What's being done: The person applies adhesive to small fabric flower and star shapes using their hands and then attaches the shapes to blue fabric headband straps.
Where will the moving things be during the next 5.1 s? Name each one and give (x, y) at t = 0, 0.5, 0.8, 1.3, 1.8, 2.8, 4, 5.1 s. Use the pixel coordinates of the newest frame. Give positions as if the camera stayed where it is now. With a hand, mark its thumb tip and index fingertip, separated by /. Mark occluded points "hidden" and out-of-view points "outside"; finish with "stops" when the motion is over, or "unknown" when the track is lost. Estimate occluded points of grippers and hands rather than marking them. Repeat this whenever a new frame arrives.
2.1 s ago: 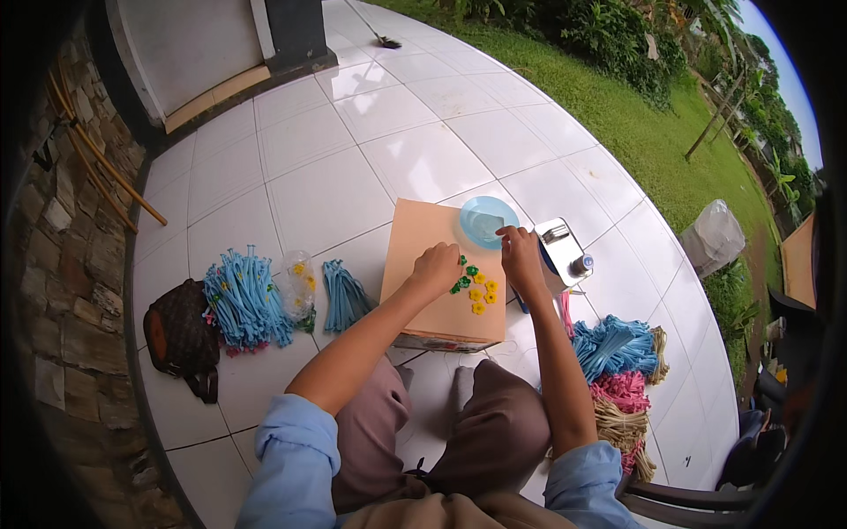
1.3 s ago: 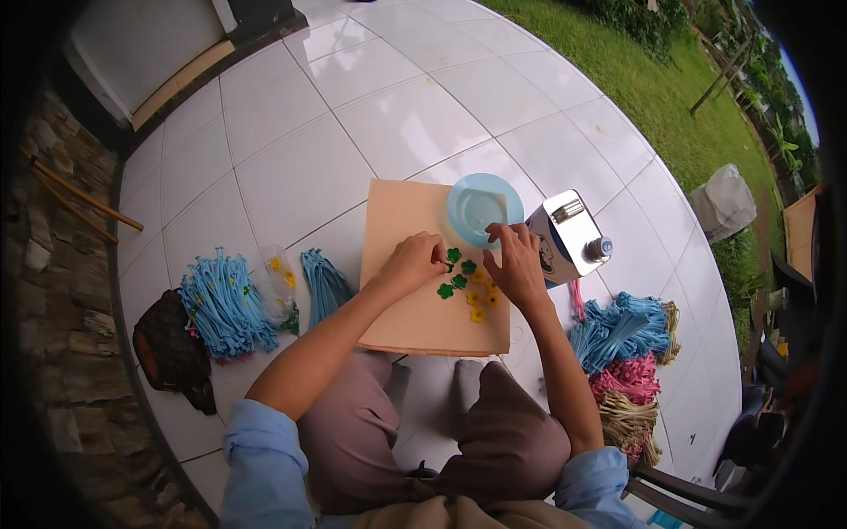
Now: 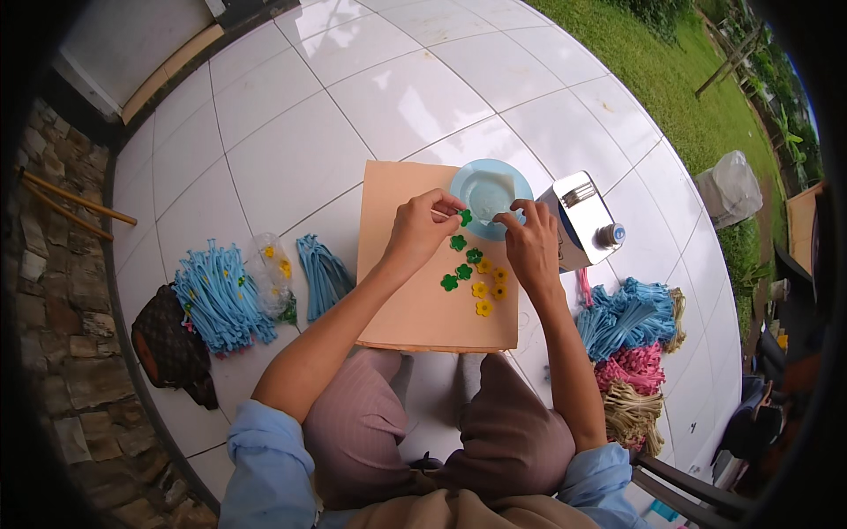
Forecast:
green fabric flower: (464, 217) (463, 214) (468, 203) (469, 199) (408, 202) (401, 197) stops
green fabric flower: (458, 242) (458, 242) (458, 242) (458, 242) (458, 242) (450, 230) (458, 222) (419, 214)
left hand: (458, 218)/(459, 209) (457, 217)/(459, 206) (461, 209)/(465, 196) (461, 204)/(466, 192) (402, 201)/(401, 194) (442, 231)/(440, 224) (450, 223)/(450, 218) (469, 257)/(467, 248)
right hand: (512, 229)/(503, 221) (515, 230)/(500, 222) (509, 216)/(498, 203) (500, 216)/(482, 203) (477, 239)/(471, 220) (495, 239)/(502, 222) (492, 247)/(475, 224) (492, 246)/(499, 225)

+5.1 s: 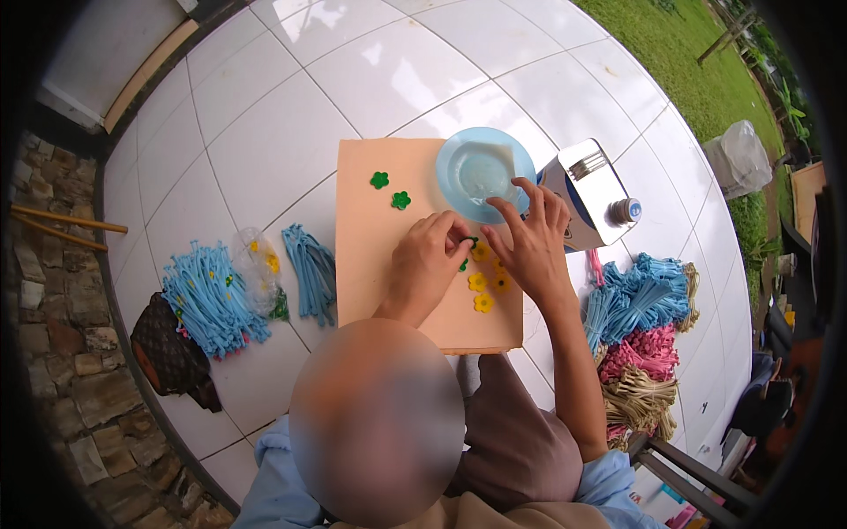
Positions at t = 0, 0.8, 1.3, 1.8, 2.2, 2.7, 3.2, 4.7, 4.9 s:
green fabric flower: (471, 242) (451, 209) (437, 209) (416, 200) stops
green fabric flower: (443, 275) (443, 275) (443, 275) (443, 275) (443, 275) (443, 275) (443, 275) (440, 216) (437, 215)
left hand: (466, 243)/(463, 232) (444, 207)/(445, 204) (432, 206)/(427, 203) (433, 226)/(425, 218) (449, 266)/(440, 249) (396, 210)/(396, 185) (394, 209)/(390, 194) (426, 218)/(428, 213) (425, 217)/(428, 212)
right hand: (491, 229)/(498, 204) (480, 240)/(469, 212) (489, 232)/(483, 198) (494, 226)/(499, 201) (486, 229)/(494, 204) (431, 205)/(421, 164) (431, 201)/(413, 158) (459, 250)/(450, 225) (461, 247)/(452, 223)

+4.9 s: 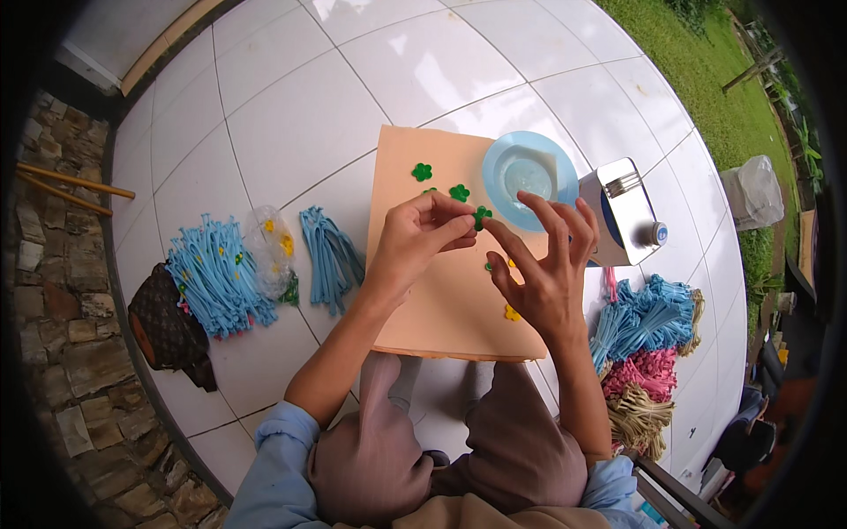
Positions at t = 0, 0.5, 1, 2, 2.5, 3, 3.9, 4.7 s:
green fabric flower: (491, 264) (491, 264) (495, 266) (479, 224) (485, 218) (486, 218) (456, 219) (456, 219)
green fabric flower: (482, 217) (453, 220) (425, 216) hidden hidden hidden (421, 216) (421, 216)
yellow fabric flower: (517, 258) (517, 258) (517, 258) (517, 258) (517, 258) (517, 258) (514, 256) (496, 232)
left hand: (467, 217)/(469, 212) (445, 219)/(444, 214) (413, 216)/(410, 208) (469, 227)/(466, 219) (474, 222)/(477, 207) (472, 223)/(474, 209) (497, 252)/(493, 243) (482, 230)/(481, 221)
right hand: (499, 252)/(496, 227) (527, 247)/(523, 226) (509, 269)/(503, 249) (517, 236)/(534, 210) (498, 255)/(501, 224) (507, 251)/(508, 222) (520, 268)/(524, 243) (528, 230)/(538, 204)

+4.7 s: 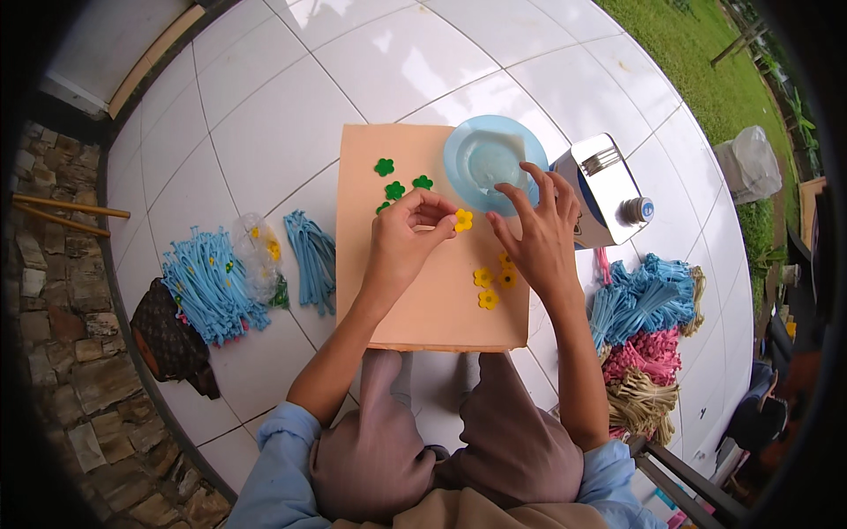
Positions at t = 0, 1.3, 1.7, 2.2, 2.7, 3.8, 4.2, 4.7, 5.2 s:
yellow fabric flower: (463, 220) (455, 209) (448, 231) stops
yellow fabric flower: (483, 276) (483, 276) (483, 276) (489, 266) (461, 226) (471, 216) (477, 233) stops
yellow fabric flower: (504, 259) (504, 259) (504, 259) (504, 259) (504, 259) (507, 256) (508, 254) (507, 246) (466, 220)
left hand: (452, 219)/(450, 210) (446, 206)/(448, 199) (442, 225)/(441, 221) (481, 265)/(481, 254) (454, 225)/(451, 217) (459, 222)/(461, 208) (466, 234)/(471, 225) (498, 255)/(499, 236) (452, 223)/(447, 212)
right hand: (500, 215)/(508, 188) (495, 242)/(490, 215) (502, 276)/(499, 255) (496, 264)/(509, 238) (495, 224)/(509, 192) (494, 250)/(491, 221) (521, 264)/(524, 243) (516, 249)/(532, 227) (494, 217)/(510, 194)

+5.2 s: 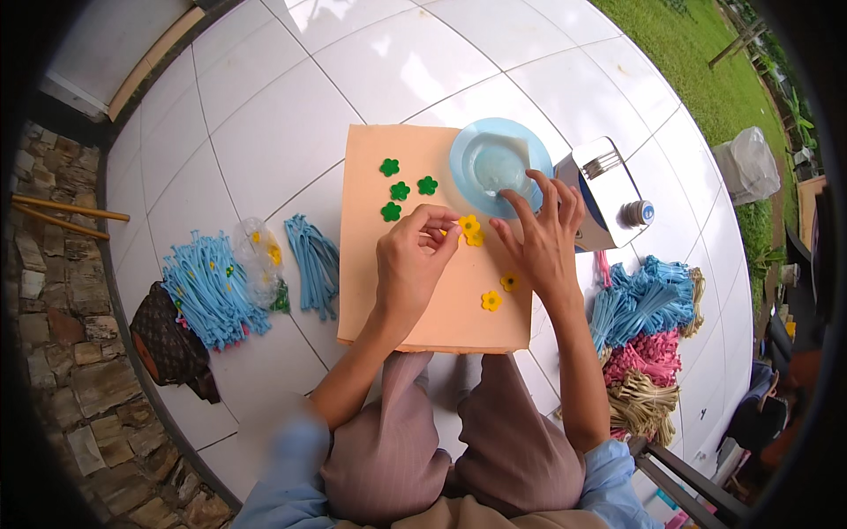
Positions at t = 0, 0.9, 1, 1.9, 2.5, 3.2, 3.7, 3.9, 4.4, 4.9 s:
yellow fabric flower: (468, 225) (475, 221) (475, 222) (451, 212) hidden hidden hidden hidden (450, 210) (450, 210)
yellow fabric flower: (510, 282) (510, 282) (510, 282) (508, 281) (482, 232) (466, 221) (474, 218) (473, 216) (428, 245) (421, 244)
yellow fabric flower: (491, 300) (491, 300) (491, 300) (491, 300) (491, 300) (491, 300) (491, 300) (491, 300) (490, 300) (483, 259)
left hand: (455, 229)/(449, 218) (464, 227)/(461, 217) (464, 227)/(461, 217) (437, 213)/(434, 207) (474, 232)/(474, 223) (454, 217)/(452, 213) (461, 213)/(461, 211) (461, 213)/(461, 211) (421, 246)/(415, 239) (479, 266)/(477, 251)
right hand: (496, 222)/(512, 199) (494, 257)/(488, 231) (494, 257)/(487, 231) (519, 278)/(518, 246) (502, 224)/(518, 194) (501, 226)/(516, 207) (484, 256)/(487, 224) (485, 256)/(488, 225) (500, 300)/(498, 274) (494, 260)/(508, 237)

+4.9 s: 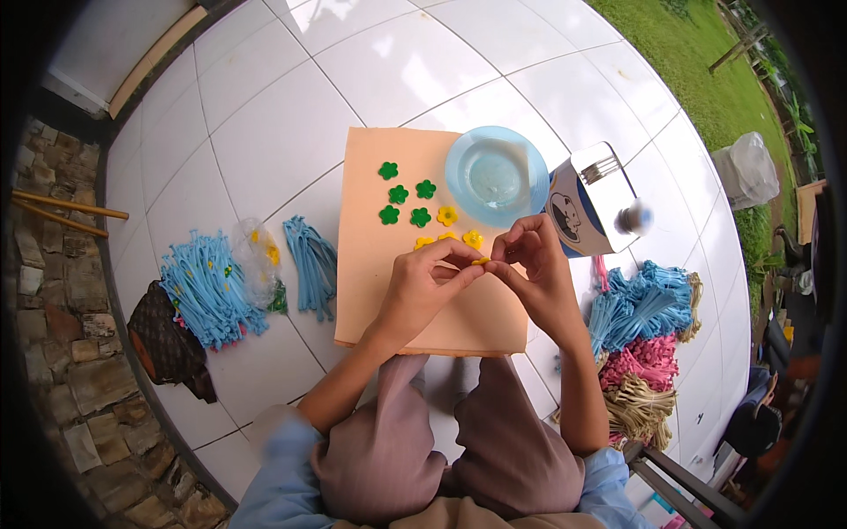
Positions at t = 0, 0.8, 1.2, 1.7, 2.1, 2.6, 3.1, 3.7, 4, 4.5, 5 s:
yellow fabric flower: (480, 263) (466, 235) (469, 229) (451, 236) stops
left hand: (476, 270)/(475, 255) (454, 234)/(454, 222) (458, 229)/(460, 217) (441, 238)/(441, 226) (402, 234)/(397, 228) (312, 240)/(314, 226) (322, 287)/(314, 276) (283, 285)/(284, 276) (305, 281)/(303, 269) (316, 260)/(304, 254) (322, 269)/(302, 265)
right hand: (491, 264)/(505, 241) (503, 238)/(509, 212) (488, 267)/(482, 236) (506, 260)/(505, 232) (491, 267)/(500, 241) (539, 309)/(537, 282) (388, 286)/(405, 269) (328, 311)/(331, 299) (336, 286)/(340, 271) (337, 265)/(348, 241) (340, 262)/(351, 242)

